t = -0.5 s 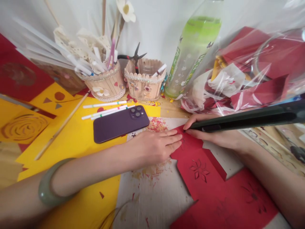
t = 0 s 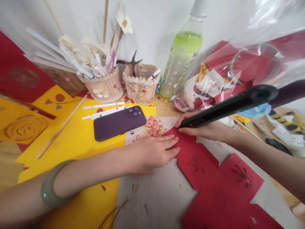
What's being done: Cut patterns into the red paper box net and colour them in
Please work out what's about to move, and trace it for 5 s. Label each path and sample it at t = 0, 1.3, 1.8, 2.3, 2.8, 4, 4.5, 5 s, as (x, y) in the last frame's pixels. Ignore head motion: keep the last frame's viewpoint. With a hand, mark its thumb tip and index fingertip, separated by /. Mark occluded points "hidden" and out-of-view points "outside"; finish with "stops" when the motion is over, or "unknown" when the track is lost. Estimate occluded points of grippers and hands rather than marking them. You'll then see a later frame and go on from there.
red paper box net: (210, 181) (203, 180) (201, 179) (199, 180) (197, 179) (190, 180) (190, 181) (208, 176)
black craft knife: (226, 108) (207, 150) (205, 152) (201, 160) (198, 161) (193, 167) (192, 166) (199, 171)
left hand: (165, 157)/(178, 148) (172, 178)/(173, 164) (173, 178)/(171, 163) (170, 177)/(171, 163) (166, 179)/(170, 164) (170, 182)/(171, 163) (168, 179)/(172, 163) (161, 183)/(168, 167)
right hand: (180, 131)/(178, 129) (173, 146)/(171, 145) (174, 149)/(170, 146) (174, 150)/(169, 149) (176, 150)/(171, 151) (178, 153)/(174, 158) (178, 154)/(175, 158) unknown

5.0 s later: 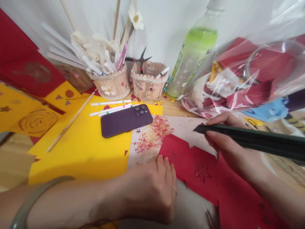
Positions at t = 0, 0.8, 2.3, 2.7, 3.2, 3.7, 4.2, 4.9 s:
red paper box net: (219, 180) (214, 153) (203, 148) (203, 149) (205, 149) (214, 168) (219, 185) (201, 179)
black craft knife: (209, 174) (222, 184) (196, 181) (196, 180) (201, 182) (253, 155) (258, 145) (229, 126)
left hand: (167, 184)/(175, 169) (169, 189)/(174, 170) (169, 188)/(172, 168) (172, 190)/(172, 169) (169, 194)/(172, 171) (178, 193)/(168, 164) (161, 172)/(166, 163) (167, 148)/(174, 143)

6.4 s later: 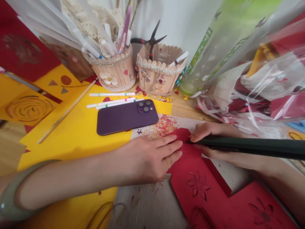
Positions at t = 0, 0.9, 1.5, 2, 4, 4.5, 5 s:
red paper box net: (214, 204) (215, 205) (214, 211) hidden (256, 217) (255, 185) (219, 151)
black craft knife: (248, 146) (249, 150) (271, 153) outside outside outside (253, 221)
right hand: (197, 148)/(193, 145) (197, 147)/(197, 146) (191, 147)/(192, 145) (191, 154)/(190, 153) (191, 151)/(196, 153) (188, 156)/(191, 154) (172, 159)/(173, 158)

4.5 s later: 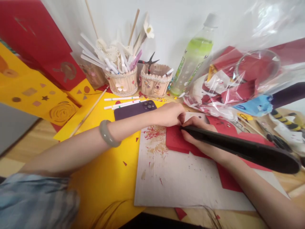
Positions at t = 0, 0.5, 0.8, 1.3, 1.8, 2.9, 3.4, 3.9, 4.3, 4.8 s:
red paper box net: (219, 140) (199, 124) (195, 120) (196, 121) (196, 122) (197, 123) (203, 133) (192, 120) (179, 125) (179, 123)
black craft knife: (238, 147) (216, 150) (209, 141) (206, 146) (204, 150) (204, 153) (271, 119) (251, 140) (237, 156) (217, 170)
left hand: (178, 122)/(182, 126) (164, 125)/(165, 128) (164, 127)/(162, 129) (162, 127)/(162, 129) (162, 127)/(161, 129) (163, 127)/(161, 129) (166, 130)/(168, 131) (157, 137)/(159, 139) (156, 149)/(160, 147) (156, 148)/(162, 147)
right hand: (182, 132)/(184, 131) (173, 135)/(173, 134) (173, 134)/(174, 133) (174, 136)/(176, 135) (175, 137)/(176, 137) (175, 139)/(177, 139) (231, 110)/(243, 106) unknown

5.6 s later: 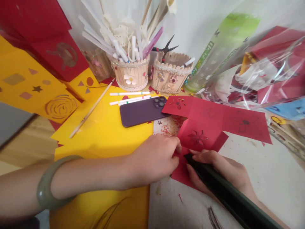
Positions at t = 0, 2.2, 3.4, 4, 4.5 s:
black craft knife: (229, 196) (241, 204) (218, 190) (217, 192) (252, 174)
right hand: (189, 165)/(196, 165) (196, 167)/(199, 178) (188, 164)/(195, 171) (189, 167)/(195, 173) (214, 164)/(216, 159)

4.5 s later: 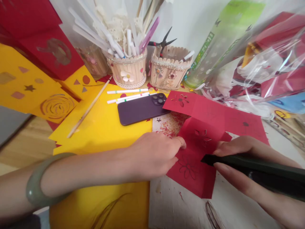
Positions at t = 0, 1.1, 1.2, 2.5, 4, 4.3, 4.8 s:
red paper box net: (205, 125) (198, 125) stops
black craft knife: (255, 170) (237, 158) (238, 159) (227, 175) (223, 182) stops
left hand: (174, 155)/(180, 149) (170, 149)/(173, 146) stops
right hand: (215, 160)/(217, 156) (188, 150)/(189, 151) (188, 150)/(189, 152) (191, 153)/(189, 155) (192, 158)/(191, 164) (192, 159)/(191, 165) (192, 162)/(193, 169)

